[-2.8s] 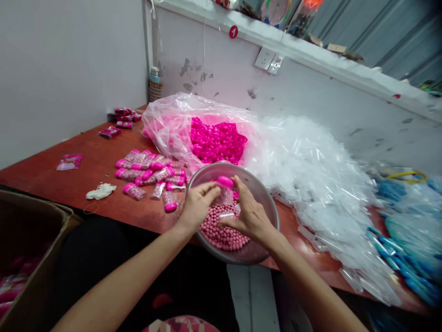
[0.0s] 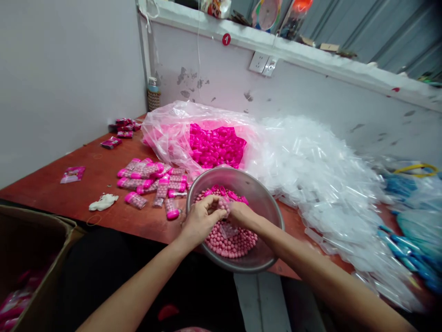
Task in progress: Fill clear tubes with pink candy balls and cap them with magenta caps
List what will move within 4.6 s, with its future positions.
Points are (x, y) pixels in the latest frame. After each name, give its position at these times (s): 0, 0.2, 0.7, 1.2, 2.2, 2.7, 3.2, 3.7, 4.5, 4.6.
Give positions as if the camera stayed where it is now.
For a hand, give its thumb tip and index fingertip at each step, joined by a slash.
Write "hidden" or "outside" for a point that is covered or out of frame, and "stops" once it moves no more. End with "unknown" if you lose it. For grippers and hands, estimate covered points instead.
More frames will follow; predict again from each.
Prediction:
clear plastic tube: (224, 207) (227, 209) (225, 205) (225, 201) (222, 211) (225, 218) (202, 187) hidden hidden hidden
magenta flip cap: hidden hidden hidden (240, 194) (229, 200) (231, 212) (206, 179) hidden hidden hidden
clear plastic tube: (229, 230) (229, 230) (229, 230) (229, 230) (229, 230) (229, 230) (229, 230) (229, 230) (228, 202) (225, 200)
left hand: (226, 212)/(228, 204) (224, 213)/(228, 203) (224, 207)/(227, 203) (223, 203)/(230, 201) (220, 204)/(229, 197) (221, 211)/(231, 206) (194, 184)/(199, 175) (183, 180)/(187, 170) (222, 211)/(225, 194) (218, 206)/(224, 195)

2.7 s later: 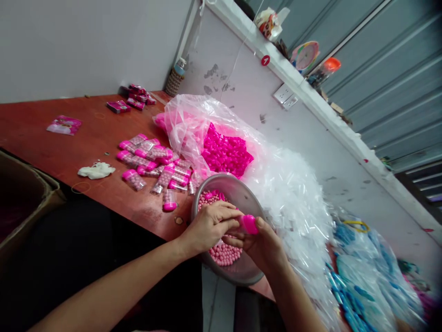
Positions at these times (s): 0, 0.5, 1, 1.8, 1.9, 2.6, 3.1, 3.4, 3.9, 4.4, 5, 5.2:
clear plastic tube: (235, 227) (220, 190) hidden hidden hidden hidden hidden hidden hidden hidden hidden hidden
magenta flip cap: (249, 224) (230, 185) hidden hidden hidden hidden hidden hidden hidden hidden hidden hidden
clear plastic tube: (221, 237) (221, 237) (221, 237) (232, 210) (231, 208) (231, 218) (218, 216) (226, 217) (221, 207) (219, 197) (223, 203) (227, 209)
magenta flip cap: hidden hidden hidden hidden hidden hidden hidden hidden hidden (221, 207) (228, 216) (233, 225)
left hand: (239, 221)/(249, 218) (217, 186)/(222, 178) (203, 177)/(208, 168) (235, 219)/(241, 204) (234, 214)/(240, 205) (228, 202)/(227, 197) (222, 197)/(222, 192) (229, 211)/(233, 208) (232, 212)/(232, 209) (227, 196)/(227, 193) (231, 200)/(229, 201) (233, 206)/(234, 206)
right hand: (256, 218)/(239, 219) (253, 198)/(231, 200) (226, 203)/(226, 202) (235, 213)/(235, 200) (235, 212)/(233, 201) (239, 222)/(233, 214) (217, 223)/(214, 215) (229, 226)/(225, 210) (246, 211)/(243, 207) (222, 196)/(225, 199) (232, 211)/(227, 203) (236, 212)/(233, 207)

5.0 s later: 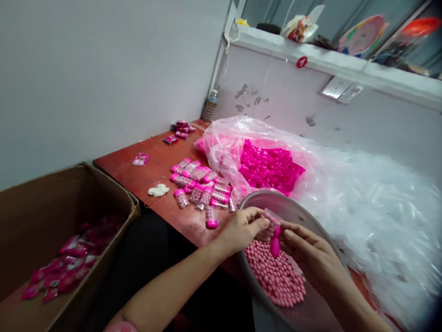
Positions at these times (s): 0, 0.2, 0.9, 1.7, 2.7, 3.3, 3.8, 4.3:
clear plastic tube: (269, 224) (276, 231) (280, 245) (291, 251) hidden hidden hidden hidden
magenta flip cap: (276, 240) (284, 251) (290, 247) (308, 253) hidden hidden hidden hidden
clear plastic tube: hidden hidden hidden hidden hidden hidden (267, 227) (274, 234)
left hand: (276, 221)/(275, 222) (280, 228)/(282, 229) (280, 244)/(290, 242) (289, 246)/(300, 243) (264, 205)/(264, 193) (265, 213)/(268, 205) (263, 213)/(267, 205) (276, 239)/(285, 229)
right hand: (281, 234)/(274, 224) (286, 236)/(282, 230) (297, 257)/(292, 251) (324, 252)/(300, 237) (294, 259)/(296, 248) (283, 224)/(275, 223) (268, 233)/(262, 219) (285, 248)/(281, 226)

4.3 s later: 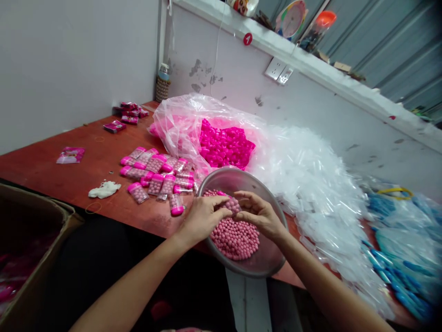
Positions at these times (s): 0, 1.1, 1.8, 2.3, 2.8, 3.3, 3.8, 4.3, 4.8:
clear plastic tube: (232, 206) (223, 190) (230, 204) (229, 210) (229, 203) (227, 214) hidden hidden hidden
magenta flip cap: hidden (232, 197) (247, 199) (236, 208) (240, 198) (239, 211) hidden hidden hidden
pile of capped candy tubes: (157, 176) (157, 176) (157, 176) (157, 176) (157, 176) (157, 176) (153, 176) (150, 172) (135, 159)
left hand: (231, 210)/(238, 199) (223, 191)/(225, 185) (232, 204)/(240, 197) (233, 210)/(241, 204) (228, 197)/(232, 191) (232, 207)/(241, 204) (184, 185)/(181, 168) (195, 195)/(198, 180) (167, 167)/(176, 164)
right hand: (239, 215)/(235, 198) (232, 199)/(232, 197) (246, 200)/(239, 188) (239, 217)/(229, 202) (261, 210)/(247, 199) (243, 205)/(232, 207) (212, 195)/(211, 181) (210, 208)/(209, 193) (210, 210)/(210, 194)

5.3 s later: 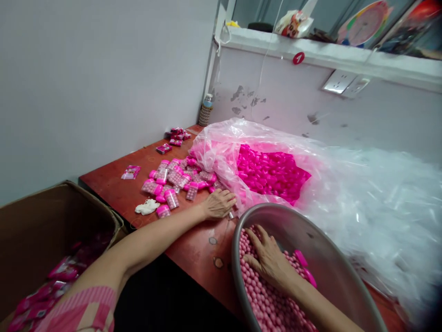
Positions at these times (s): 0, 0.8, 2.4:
left hand: (233, 210)/(235, 203) (206, 196)/(212, 194) (238, 228)/(248, 226)
right hand: (245, 254)/(246, 230) (245, 253)/(247, 230) (266, 176)/(268, 172)

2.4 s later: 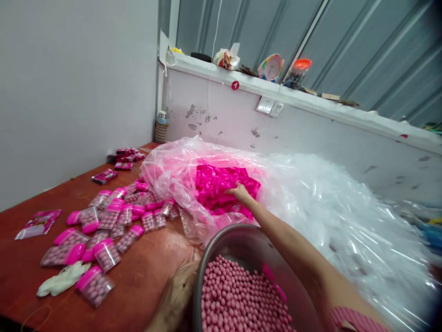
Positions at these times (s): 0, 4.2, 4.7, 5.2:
steel bowl of pink candy balls: (254, 293) hidden hidden outside
handful of magenta caps: (229, 193) (259, 294) stops
bunch of empty clear tubes: hidden (394, 328) (309, 269) (366, 286)
right hand: (225, 192)/(226, 187) (405, 321)/(384, 303) (323, 272)/(312, 262) (373, 294)/(351, 276)

